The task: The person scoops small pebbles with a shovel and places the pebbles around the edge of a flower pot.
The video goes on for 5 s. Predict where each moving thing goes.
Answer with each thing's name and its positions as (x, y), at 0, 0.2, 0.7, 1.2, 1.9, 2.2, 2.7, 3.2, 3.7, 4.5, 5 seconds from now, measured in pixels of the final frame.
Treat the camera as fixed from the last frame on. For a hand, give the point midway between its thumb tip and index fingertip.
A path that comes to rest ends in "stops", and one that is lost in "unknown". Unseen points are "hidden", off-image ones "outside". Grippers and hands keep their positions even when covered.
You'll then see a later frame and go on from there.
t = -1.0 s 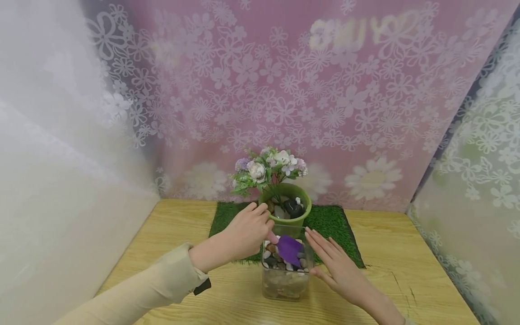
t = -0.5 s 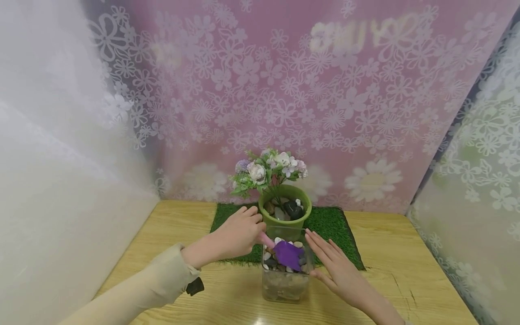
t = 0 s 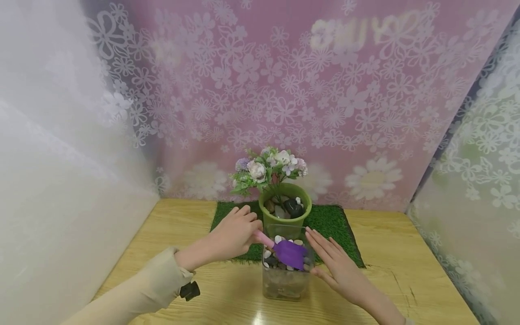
small purple shovel with pink handle: (284, 250) (283, 249) (280, 248) (261, 224) (263, 205) (265, 204) (271, 202) (269, 195) (269, 216) (285, 247) (284, 250)
left hand: (265, 236) (264, 237) (260, 239) (241, 219) (245, 199) (250, 199) (257, 195) (248, 191) (249, 206) (280, 221) (274, 227)

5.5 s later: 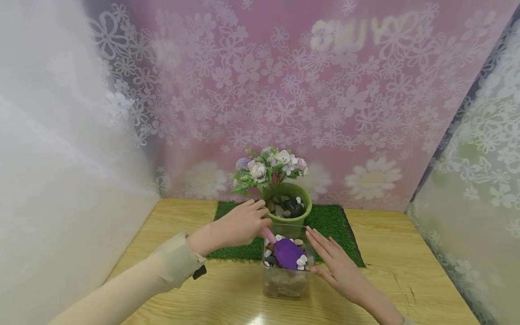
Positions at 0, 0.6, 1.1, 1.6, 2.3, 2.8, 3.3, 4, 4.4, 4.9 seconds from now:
small purple shovel with pink handle: (284, 249) (283, 247) (280, 247) (279, 247) (266, 233) (272, 212) (278, 199) (287, 194) (290, 192) (285, 196)
left hand: (272, 231) (267, 231) (264, 237) (261, 237) (248, 229) (255, 211) (265, 199) (281, 195) (283, 190) (270, 191)

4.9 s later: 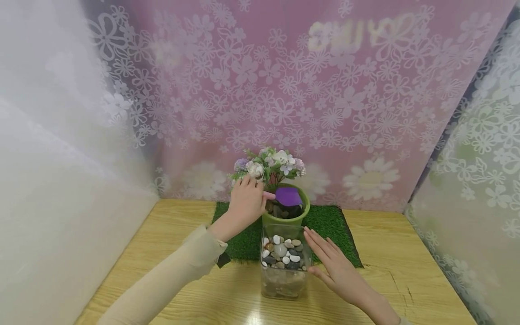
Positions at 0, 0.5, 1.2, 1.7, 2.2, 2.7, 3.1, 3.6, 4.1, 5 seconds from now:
small purple shovel with pink handle: (283, 196) (273, 204) (263, 220) (270, 236) (276, 247) (280, 250) (279, 250) (280, 251) (279, 250) (263, 236)
left hand: (268, 192) (254, 202) (246, 206) (259, 213) (277, 224) (271, 230) (265, 231) (263, 233) (263, 234) (244, 229)

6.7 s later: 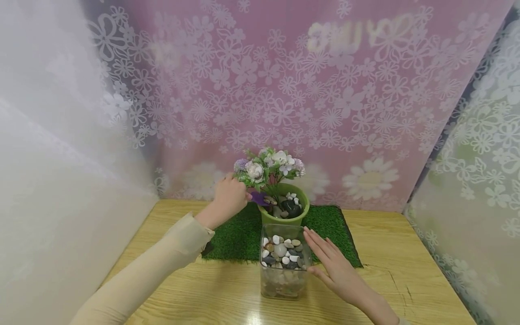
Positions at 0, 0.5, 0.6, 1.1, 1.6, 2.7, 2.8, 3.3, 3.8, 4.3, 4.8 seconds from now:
small purple shovel with pink handle: (258, 197) (260, 196) (258, 196) (248, 202) (250, 206) (279, 251) stops
left hand: (250, 198) (252, 195) (250, 196) (230, 199) (231, 203) (270, 231) (271, 231) (264, 230) (267, 233) stops

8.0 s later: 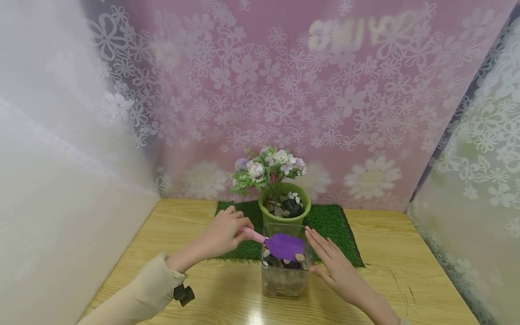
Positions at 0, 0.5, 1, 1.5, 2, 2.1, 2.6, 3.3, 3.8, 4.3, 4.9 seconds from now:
small purple shovel with pink handle: (277, 245) (267, 231) (262, 204) (266, 204) (267, 202) (265, 202) (261, 209) (271, 230) (280, 242) (280, 245) (282, 251)
left hand: (259, 234) (247, 224) (244, 204) (251, 201) (255, 202) (250, 201) (243, 202) (253, 216) (269, 231) (265, 230) (270, 234)

